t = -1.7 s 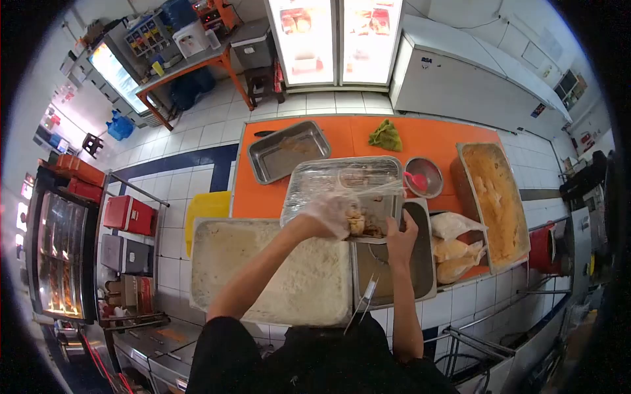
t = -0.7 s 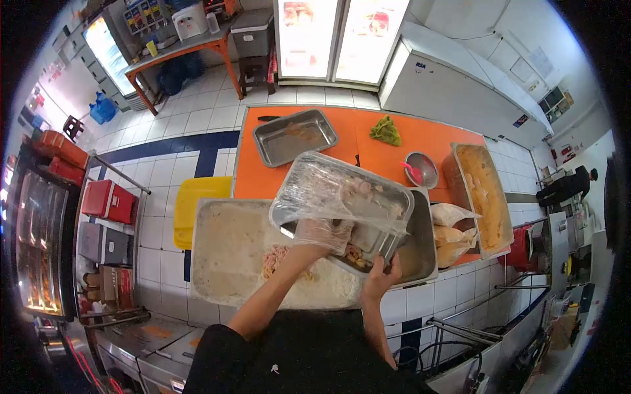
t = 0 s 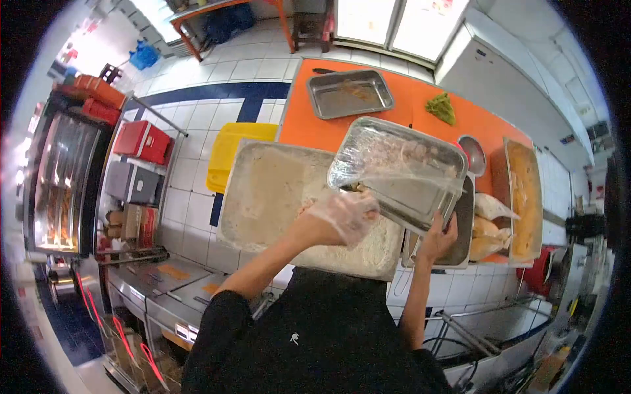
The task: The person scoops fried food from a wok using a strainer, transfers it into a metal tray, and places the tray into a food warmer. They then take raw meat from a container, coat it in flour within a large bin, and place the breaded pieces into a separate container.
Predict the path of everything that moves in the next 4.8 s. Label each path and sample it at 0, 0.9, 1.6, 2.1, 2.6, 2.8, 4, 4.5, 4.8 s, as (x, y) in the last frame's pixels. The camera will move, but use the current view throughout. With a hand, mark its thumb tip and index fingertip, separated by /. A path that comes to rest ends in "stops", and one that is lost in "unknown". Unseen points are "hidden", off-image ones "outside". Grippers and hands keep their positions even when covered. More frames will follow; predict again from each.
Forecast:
metal tray with plastic wrap: (398, 174) (391, 177) (393, 169) (422, 143) (419, 128) (416, 125) (402, 126) stops
raw meat pieces: (308, 208) (308, 208) (308, 208) (338, 215) (329, 221) (343, 230) (353, 246) (354, 253) (350, 250)
left hand: (368, 229)/(371, 217) (371, 184)/(369, 180) (364, 197)/(362, 191) (339, 219)/(335, 208) (315, 209)/(308, 203) (349, 220)/(347, 212) (358, 236)/(359, 232) (358, 252)/(363, 240) (362, 223)/(363, 213)
right hand: (440, 213)/(445, 210) (424, 224)/(428, 219) (441, 212)/(442, 206) (465, 179)/(466, 175) (454, 147)/(456, 145) (453, 141)/(453, 142) (462, 187)/(457, 185) (440, 297)/(435, 295) (412, 318)/(406, 318)

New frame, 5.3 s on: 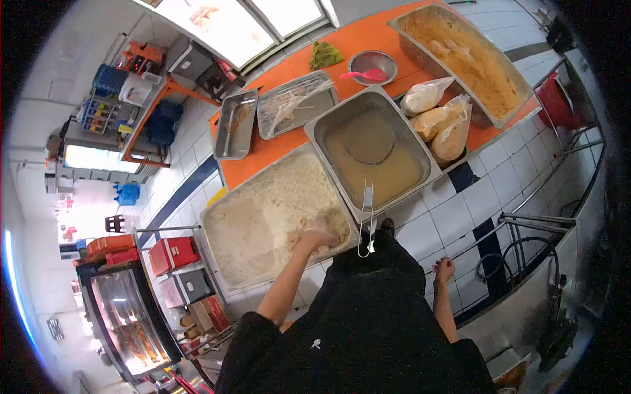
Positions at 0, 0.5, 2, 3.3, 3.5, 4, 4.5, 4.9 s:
raw meat pieces: (311, 235) (311, 237) (326, 233) (293, 229) (293, 229) (306, 232) (316, 232) (304, 237)
plastic bag of white flour: (423, 97) (423, 97) (423, 97) (423, 97) (423, 97) (418, 98) (416, 98) (415, 73)
left hand: (331, 241)/(328, 232) (290, 239)/(290, 232) (328, 218)/(325, 218) (252, 214)/(262, 200) (256, 205)/(268, 191) (280, 211)/(283, 212) (297, 214)/(300, 213) (300, 196)/(304, 192)
right hand: (445, 256)/(442, 259) (436, 245)/(434, 250) (437, 241)/(434, 243) (272, 250)/(275, 245) (274, 248)/(277, 242) (421, 83)/(440, 82) (437, 90)/(433, 85) (424, 40)/(421, 38)

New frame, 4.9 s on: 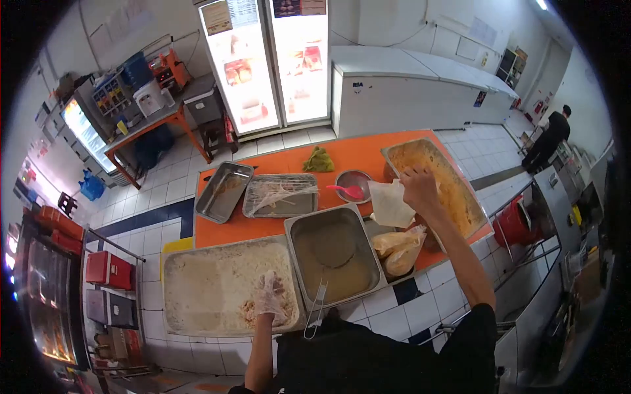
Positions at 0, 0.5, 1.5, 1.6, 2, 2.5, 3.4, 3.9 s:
plastic bag of white flour: (390, 203) (280, 240) (231, 307) (239, 306) (233, 298) (221, 298) (236, 246) (331, 194)
left hand: (268, 275)/(272, 274) (251, 270)/(274, 259) (224, 297)/(217, 284) (230, 296)/(222, 282) (223, 288)/(218, 284) (198, 301)/(201, 297) (244, 309)/(241, 295) (266, 303)/(261, 285)
right hand: (407, 182)/(404, 180) (265, 213)/(275, 221) (251, 317)/(244, 314) (255, 318)/(248, 313) (256, 308)/(251, 304) (235, 288)/(234, 294) (228, 231)/(229, 229) (352, 157)/(352, 158)

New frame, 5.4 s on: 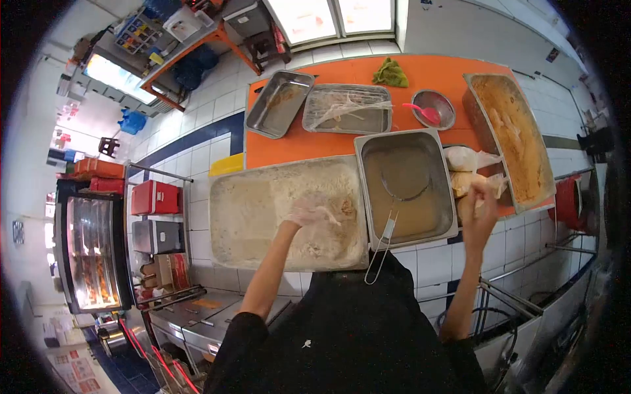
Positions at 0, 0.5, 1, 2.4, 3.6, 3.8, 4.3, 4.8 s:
left hand: (327, 215)/(326, 199) (323, 240)/(320, 224) (334, 221)/(330, 205) (327, 219)/(323, 206) (336, 224)/(334, 216) (325, 208)/(323, 200) (330, 229)/(329, 215) (332, 221)/(328, 207)
right hand: (473, 191)/(474, 187) (409, 285)/(405, 285) (414, 284)/(410, 286) (428, 278)/(424, 278) (425, 280)/(422, 282) (423, 284)/(419, 285) (423, 282)/(418, 283) (427, 280)/(423, 281)

